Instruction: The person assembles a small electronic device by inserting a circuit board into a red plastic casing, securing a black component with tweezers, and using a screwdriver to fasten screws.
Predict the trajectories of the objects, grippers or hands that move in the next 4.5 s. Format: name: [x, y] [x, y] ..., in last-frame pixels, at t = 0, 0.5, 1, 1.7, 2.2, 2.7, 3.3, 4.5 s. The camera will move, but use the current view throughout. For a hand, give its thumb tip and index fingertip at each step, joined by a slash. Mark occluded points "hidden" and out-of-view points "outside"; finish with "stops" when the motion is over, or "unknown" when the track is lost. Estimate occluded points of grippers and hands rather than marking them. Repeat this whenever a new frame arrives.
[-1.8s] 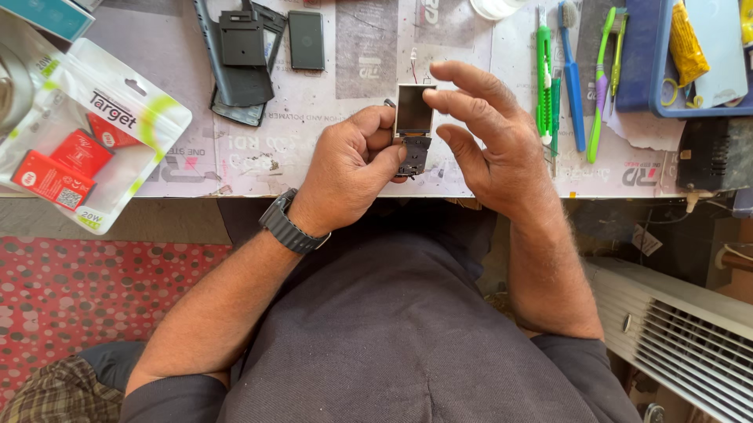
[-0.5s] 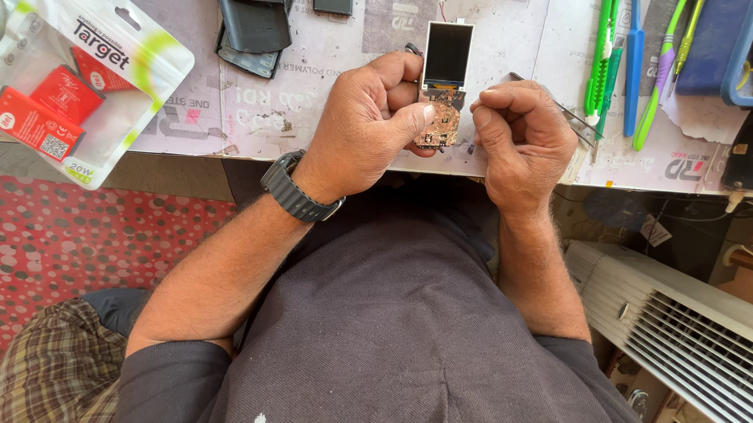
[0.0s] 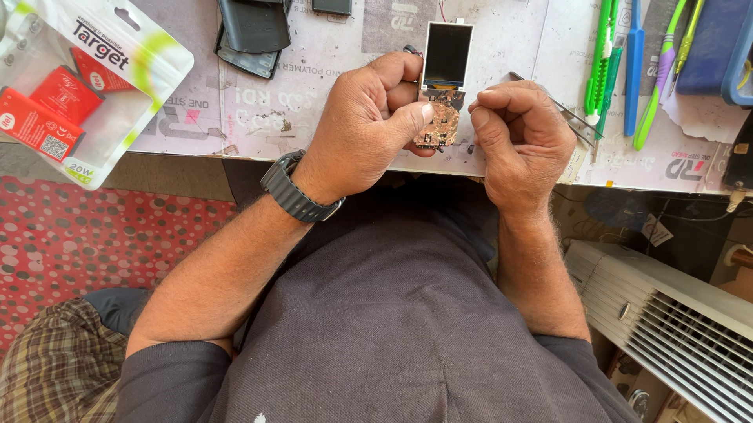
right hand: [475, 108]/[486, 98] [472, 114]/[482, 104] [454, 116]/[469, 104] [449, 112]/[456, 105] [460, 106]/[458, 102] [463, 108]/[467, 104] [457, 99]/[479, 48] [534, 73]/[556, 51]

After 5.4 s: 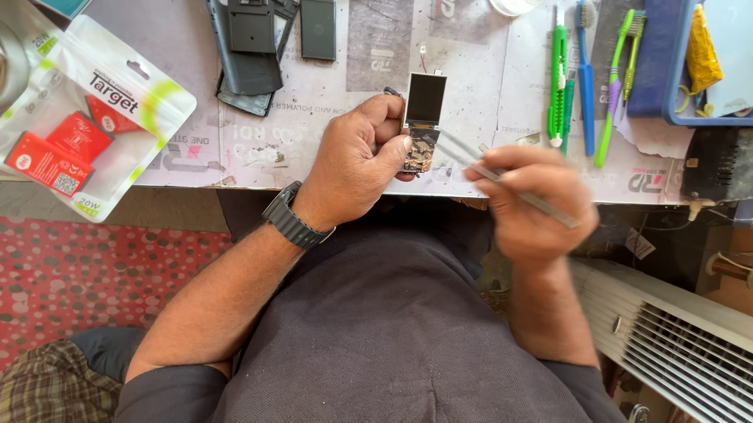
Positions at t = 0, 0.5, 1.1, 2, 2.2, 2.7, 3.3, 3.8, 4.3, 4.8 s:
metal tweezers: [506, 181] [494, 180] [509, 157] [487, 143] [487, 142] [481, 139] stops
right hand: [481, 181]/[509, 171] [483, 188]/[514, 175] [502, 166]/[528, 150] [490, 151]/[509, 135] [491, 149]/[509, 132] [487, 142]/[504, 130] [484, 139]/[494, 122] [482, 136]/[493, 129] stops

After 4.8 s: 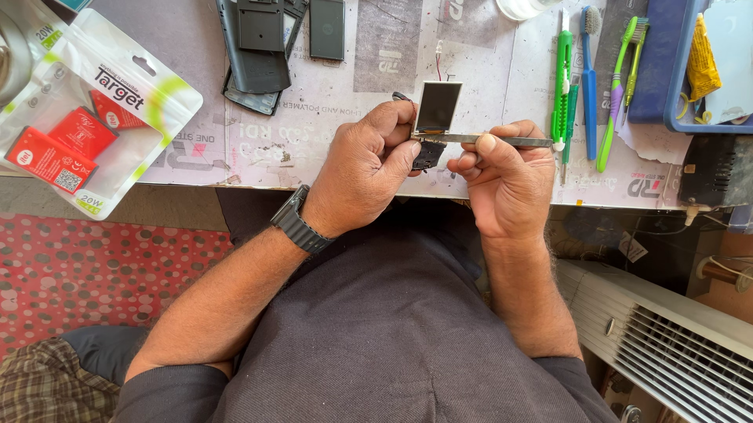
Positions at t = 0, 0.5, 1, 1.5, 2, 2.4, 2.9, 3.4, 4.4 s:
metal tweezers: [485, 140] [486, 141] [486, 141] [511, 139] [494, 155] [478, 147] [475, 150] [540, 153] [538, 130]
left hand: [415, 145]/[424, 112] [414, 141]/[425, 113] [412, 141]/[424, 119] [409, 137]/[424, 116] [407, 136]/[420, 117] [410, 136]/[421, 116] [410, 138]/[422, 116] [410, 139]/[423, 115] [403, 131]/[419, 119]
right hand: [487, 138]/[497, 132] [490, 140]/[499, 132] [490, 141]/[501, 134] [525, 135]/[526, 135] [460, 143]/[461, 138] [446, 135]/[451, 130] [448, 125]/[450, 127] [608, 133]/[536, 146] [500, 116]/[514, 106]

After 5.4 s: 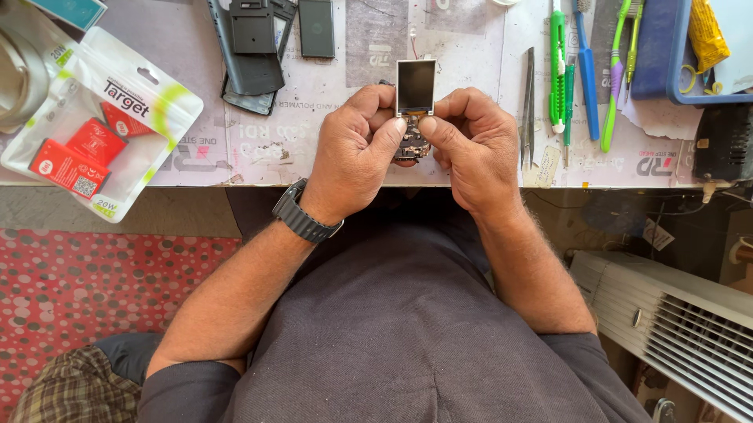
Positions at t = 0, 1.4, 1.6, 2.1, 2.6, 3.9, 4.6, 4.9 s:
phone circuit board with screen: [414, 112] [412, 98] [413, 100] [411, 101] [415, 104] [410, 107] [410, 100] [404, 98]
left hand: [401, 120]/[410, 101] [404, 128]/[408, 89] [410, 132]/[410, 91] [407, 128]/[413, 92] [403, 113]/[415, 95] [399, 116]/[409, 97] [399, 114]/[415, 103] [393, 108]/[407, 96]
right hand: [423, 121]/[431, 115] [409, 140]/[423, 104] [422, 134]/[428, 102] [423, 116]/[429, 105] [421, 115]/[432, 109] [423, 116]/[430, 111] [420, 110]/[428, 113] [417, 115]/[422, 107]

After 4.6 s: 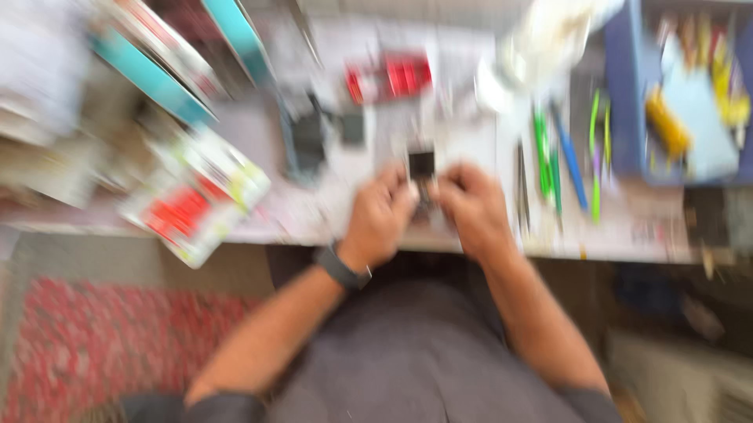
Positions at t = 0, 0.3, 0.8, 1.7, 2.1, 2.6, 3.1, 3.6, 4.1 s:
phone circuit board with screen: [422, 179] [418, 178] [417, 157] [416, 172] [426, 172] [447, 171] [465, 178] [481, 187] [461, 160]
red plastic phone casing: [389, 78] [389, 78] [389, 78] [389, 78] [389, 78] [389, 78] [400, 73] [411, 159] [418, 186]
left hand: [414, 188]/[425, 180] [409, 184]/[420, 176] [413, 184]/[419, 157] [408, 184]/[418, 165] [416, 187]/[424, 167] [376, 95]/[373, 69] [398, 80]/[385, 63] [393, 144]/[417, 142] [394, 174]/[428, 166]
right hand: [431, 186]/[437, 189] [428, 190]/[432, 185] [435, 178]/[435, 162] [409, 216]/[437, 171] [426, 206]/[441, 166] [453, 209]/[452, 169] [480, 213]/[468, 176] [503, 220]/[489, 181] [467, 193]/[469, 156]

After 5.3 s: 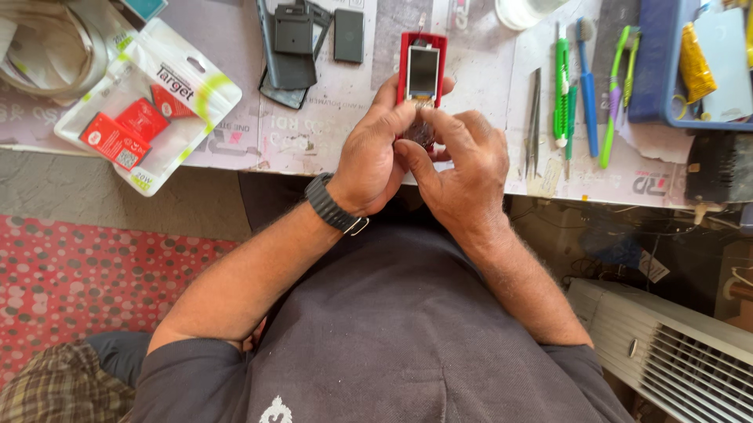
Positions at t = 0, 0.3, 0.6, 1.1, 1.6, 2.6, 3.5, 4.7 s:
phone circuit board with screen: [421, 99] [424, 96] [424, 106] [424, 99] [428, 109] [442, 116] [444, 126] [440, 132]
red plastic phone casing: [419, 94] [423, 90] [423, 99] [426, 95] [430, 102] [443, 105] [445, 113] [442, 119]
left hand: [405, 108]/[429, 71] [415, 125]/[432, 68] [401, 124]/[429, 76] [413, 143]/[431, 72] [420, 140]/[435, 82] [412, 129]/[433, 98] [427, 145]/[435, 119] [430, 148]/[432, 131]
right hand: [397, 142]/[422, 113] [408, 135]/[424, 110] [420, 147]/[430, 117] [429, 128]/[444, 98] [430, 117]/[465, 62] [451, 141]/[443, 131] [452, 149]/[440, 135] [446, 156]/[443, 148]

